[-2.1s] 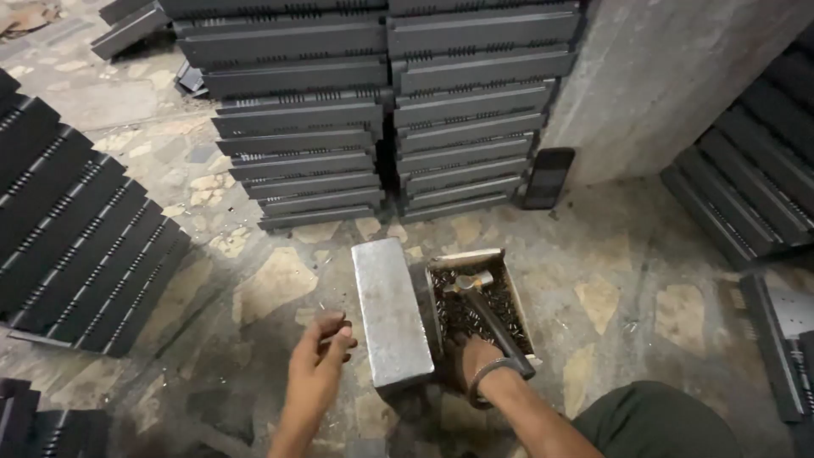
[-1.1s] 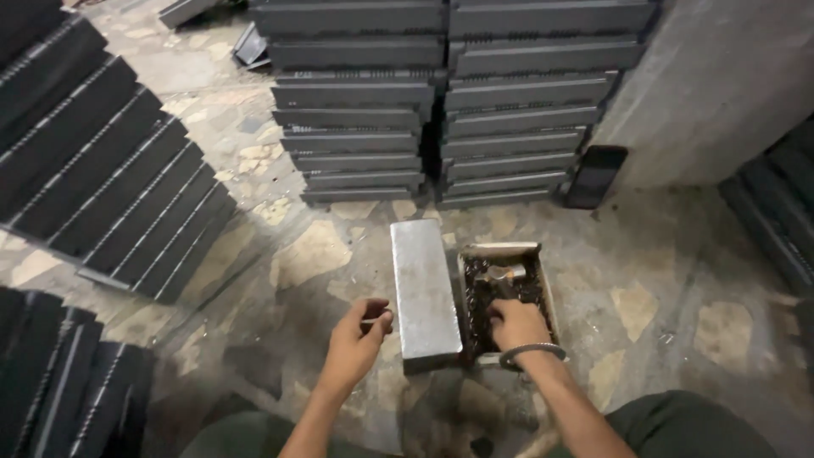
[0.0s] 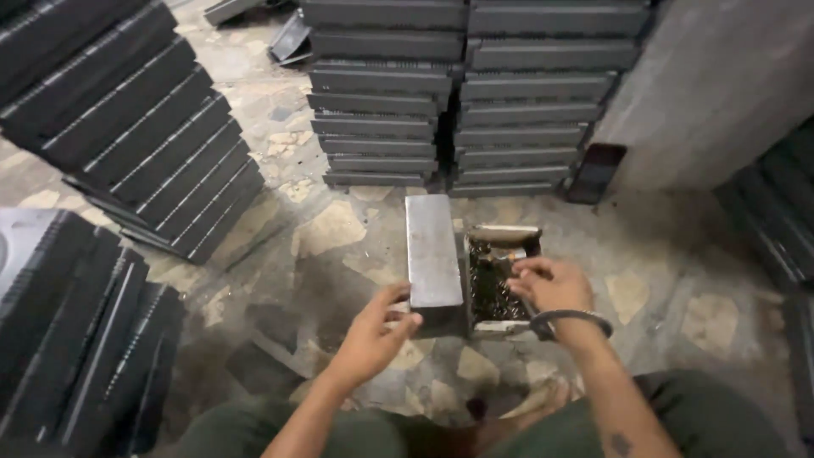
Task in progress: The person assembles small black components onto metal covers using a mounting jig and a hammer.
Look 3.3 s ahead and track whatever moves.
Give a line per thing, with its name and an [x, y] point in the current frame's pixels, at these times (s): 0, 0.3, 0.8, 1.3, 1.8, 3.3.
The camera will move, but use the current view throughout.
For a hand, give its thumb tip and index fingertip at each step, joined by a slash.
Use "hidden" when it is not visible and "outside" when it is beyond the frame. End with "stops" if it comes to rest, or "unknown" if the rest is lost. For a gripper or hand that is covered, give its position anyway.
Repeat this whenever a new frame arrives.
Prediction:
small black component: hidden hidden hidden [386, 268] hidden [420, 260]
small black component: hidden hidden hidden [441, 283] [440, 261] [437, 260]
left hand: [415, 319]/[404, 284] [401, 301]/[400, 278] [429, 311]/[435, 296] [396, 265]/[392, 264] [412, 264]/[411, 252] [419, 266]/[419, 256]
right hand: [525, 272]/[515, 266] [478, 291]/[465, 279] [446, 304]/[437, 290] [452, 276]/[449, 277] [450, 262]/[445, 257] [439, 263]/[442, 252]

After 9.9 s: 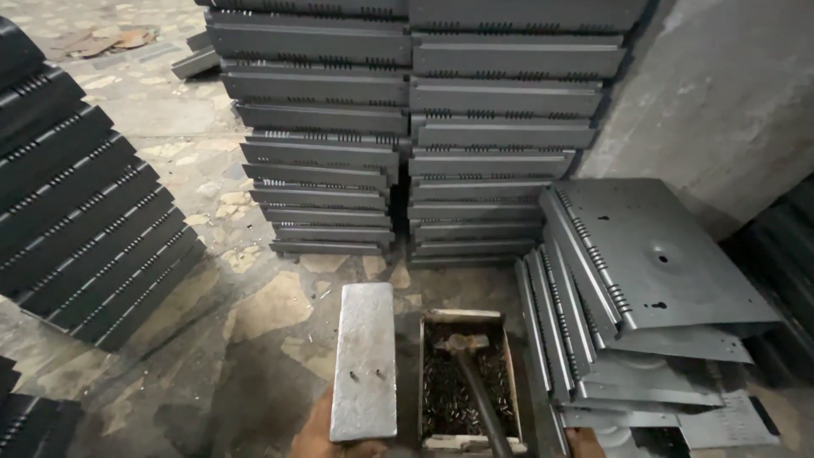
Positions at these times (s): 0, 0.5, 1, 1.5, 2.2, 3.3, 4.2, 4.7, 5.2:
metal jig block: [365, 363] [352, 380] outside stops
gray metal cover: [655, 254] [655, 254] [662, 258] [671, 204] [388, 311] [387, 353] stops
left hand: [378, 448]/[350, 377] outside/[338, 384] outside/[318, 417] outside/[289, 352] [278, 351]/[316, 329] [332, 374]/[329, 362] stops

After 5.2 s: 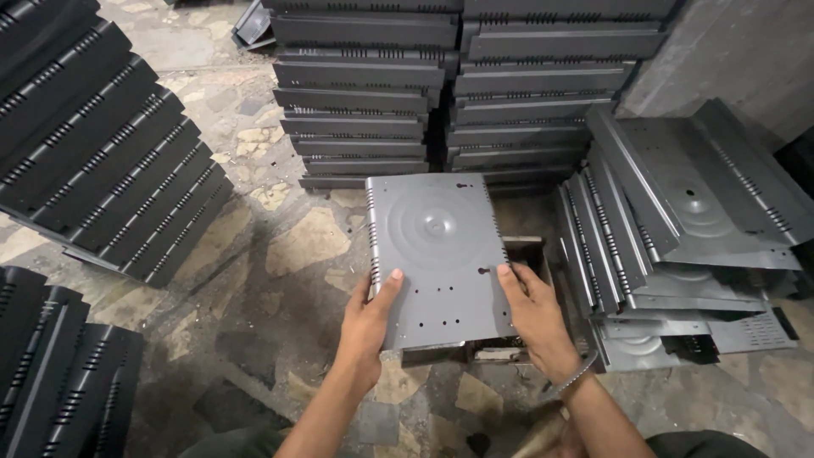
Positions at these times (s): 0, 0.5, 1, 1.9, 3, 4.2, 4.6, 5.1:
hammer: hidden hidden [547, 261] hidden [451, 333] [413, 377] [385, 416] [532, 282]
gray metal cover: [439, 258] [444, 257] [443, 258] [441, 256] [444, 256] [444, 256] [444, 257] [404, 257]
left hand: [397, 275]/[385, 271] [397, 276]/[390, 272] [397, 277]/[390, 271] [395, 275]/[390, 268] [391, 272]/[385, 270] [380, 268]/[391, 267] [381, 274]/[390, 267] [351, 265]/[351, 281]
right hand: [504, 269]/[492, 271] [525, 279]/[520, 284] [536, 279]/[539, 286] [531, 312]/[524, 291] [505, 334]/[513, 335] [482, 347]/[494, 340] [485, 346]/[499, 328] [532, 285]/[552, 296]

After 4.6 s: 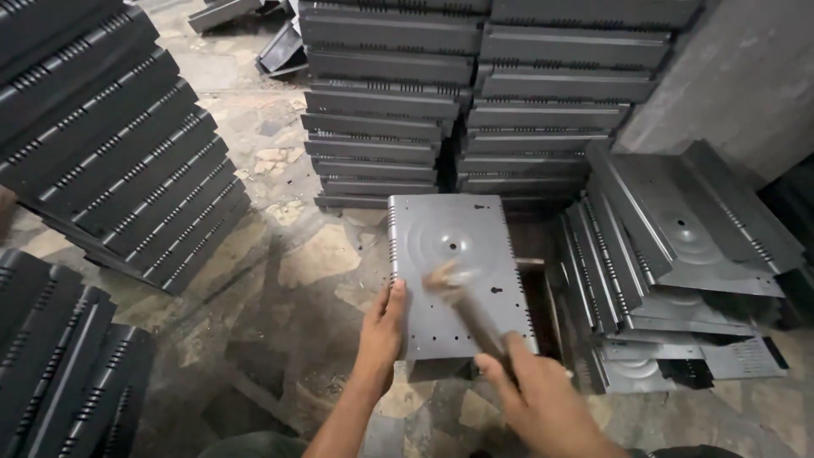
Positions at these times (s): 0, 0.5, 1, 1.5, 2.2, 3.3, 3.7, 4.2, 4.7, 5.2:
hammer: [473, 318] [531, 288] [547, 330] stops
gray metal cover: [457, 274] [419, 272] [418, 270] [409, 256] [412, 254] [414, 255] stops
small black component: hidden hidden hidden hidden [486, 322] [467, 329] hidden hidden hidden hidden
left hand: [399, 286]/[405, 281] [372, 276]/[368, 293] [368, 282]/[367, 308] [368, 278]/[370, 297] [367, 271]/[368, 289] [371, 272]/[369, 288] [375, 272]/[376, 289] [373, 282]/[375, 286] stops
right hand: [496, 355]/[508, 340] [537, 306]/[556, 317] [491, 356]/[492, 346] [486, 360]/[493, 361] [499, 322]/[494, 316] [469, 334]/[472, 323] [504, 310]/[488, 304] [484, 336]/[483, 321] stops

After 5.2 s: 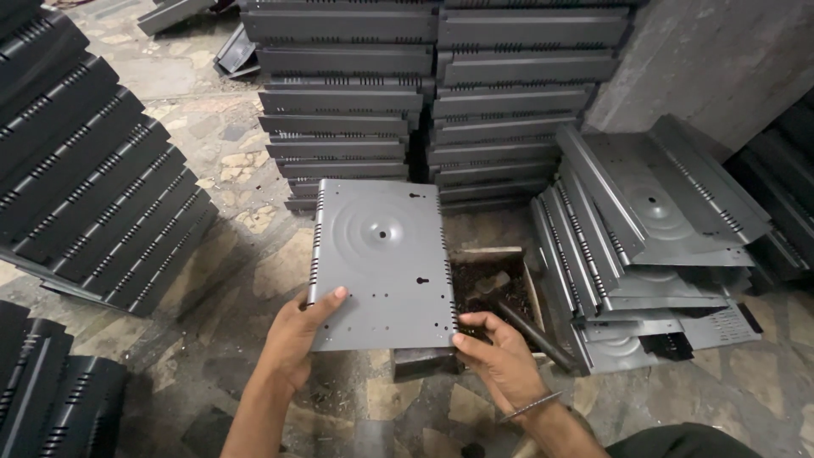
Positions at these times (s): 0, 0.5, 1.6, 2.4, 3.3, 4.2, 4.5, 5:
hammer: [521, 322] [521, 322] [521, 322] [502, 300] [546, 279] [494, 317] stops
gray metal cover: [383, 263] [383, 263] [384, 262] [379, 263] [377, 255] [373, 246] stops
right hand: [460, 337]/[462, 321] [460, 338]/[462, 321] [462, 336]/[464, 321] [509, 324]/[527, 326] [532, 335]/[539, 356] [461, 367]/[462, 348] [466, 359]/[468, 348] [489, 316]/[487, 305]

